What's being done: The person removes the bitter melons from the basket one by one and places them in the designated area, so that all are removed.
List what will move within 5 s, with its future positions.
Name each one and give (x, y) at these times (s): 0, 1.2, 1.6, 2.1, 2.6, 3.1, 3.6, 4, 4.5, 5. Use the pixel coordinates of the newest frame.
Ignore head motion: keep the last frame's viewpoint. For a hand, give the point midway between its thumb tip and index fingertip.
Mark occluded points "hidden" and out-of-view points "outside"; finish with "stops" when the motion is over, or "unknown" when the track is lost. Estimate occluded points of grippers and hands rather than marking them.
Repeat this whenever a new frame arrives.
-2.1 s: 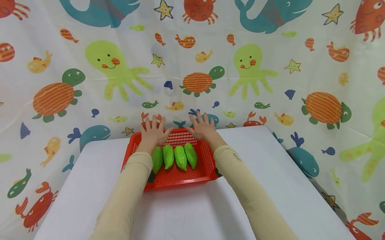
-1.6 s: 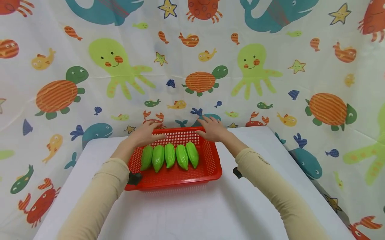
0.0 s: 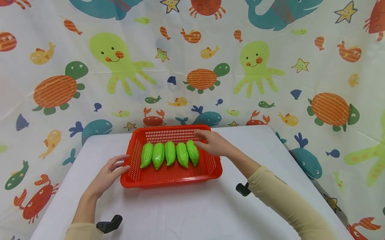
right hand: (190, 140) (181, 133) (181, 138) (180, 137) (179, 137) (179, 140) (183, 144) (184, 147) stops

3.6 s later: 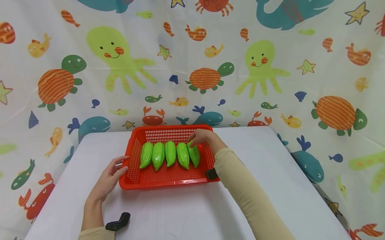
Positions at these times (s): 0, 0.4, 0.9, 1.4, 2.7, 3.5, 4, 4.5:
green bitter melon: (194, 154) (194, 155) (194, 154) (196, 153) (194, 142) (204, 133) (217, 129) (230, 132)
right hand: (185, 145) (186, 148) (185, 148) (184, 149) (185, 138) (197, 128) (213, 123) (226, 125)

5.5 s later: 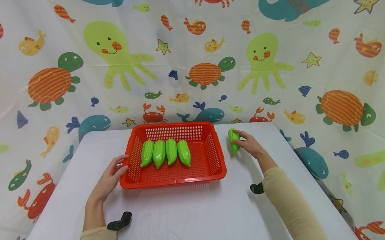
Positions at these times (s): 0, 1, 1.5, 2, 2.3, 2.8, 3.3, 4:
right hand: (230, 135) (228, 139) (226, 139) (225, 138) (226, 138) (226, 138) (230, 134) (228, 116)

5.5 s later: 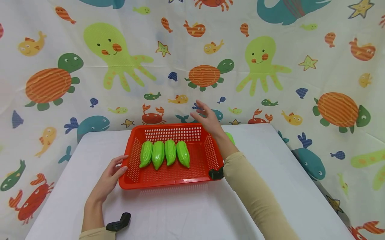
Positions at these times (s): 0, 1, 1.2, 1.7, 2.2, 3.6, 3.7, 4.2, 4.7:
green bitter melon: (183, 153) (183, 153) (183, 153) (183, 154) (184, 155) (188, 151) (189, 151) (187, 144) (190, 136)
right hand: (190, 106) (178, 128) (179, 136) (178, 146) (177, 149) (178, 149) (179, 148) (177, 142) (182, 132)

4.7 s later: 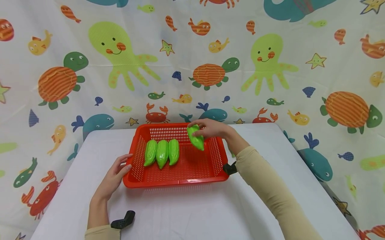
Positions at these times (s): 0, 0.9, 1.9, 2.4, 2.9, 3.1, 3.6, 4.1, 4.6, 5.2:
green bitter melon: (196, 137) (222, 133) (247, 138) (246, 143) stops
right hand: (187, 132) (216, 126) (241, 133) (240, 138) (239, 138) (239, 138) (238, 139) (242, 133) (239, 117) (217, 105)

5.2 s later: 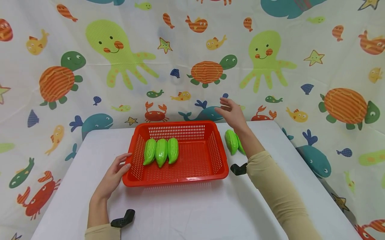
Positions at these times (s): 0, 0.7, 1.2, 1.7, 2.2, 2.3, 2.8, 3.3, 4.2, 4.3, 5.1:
green bitter melon: (173, 150) (173, 150) (173, 150) (173, 150) (173, 150) (172, 151) (174, 151) (176, 150) (177, 150) (177, 150) (184, 137)
right hand: (215, 103) (189, 106) (180, 115) (170, 127) (168, 141) (167, 142) (166, 146) (167, 146) (168, 148) (168, 148) (175, 135)

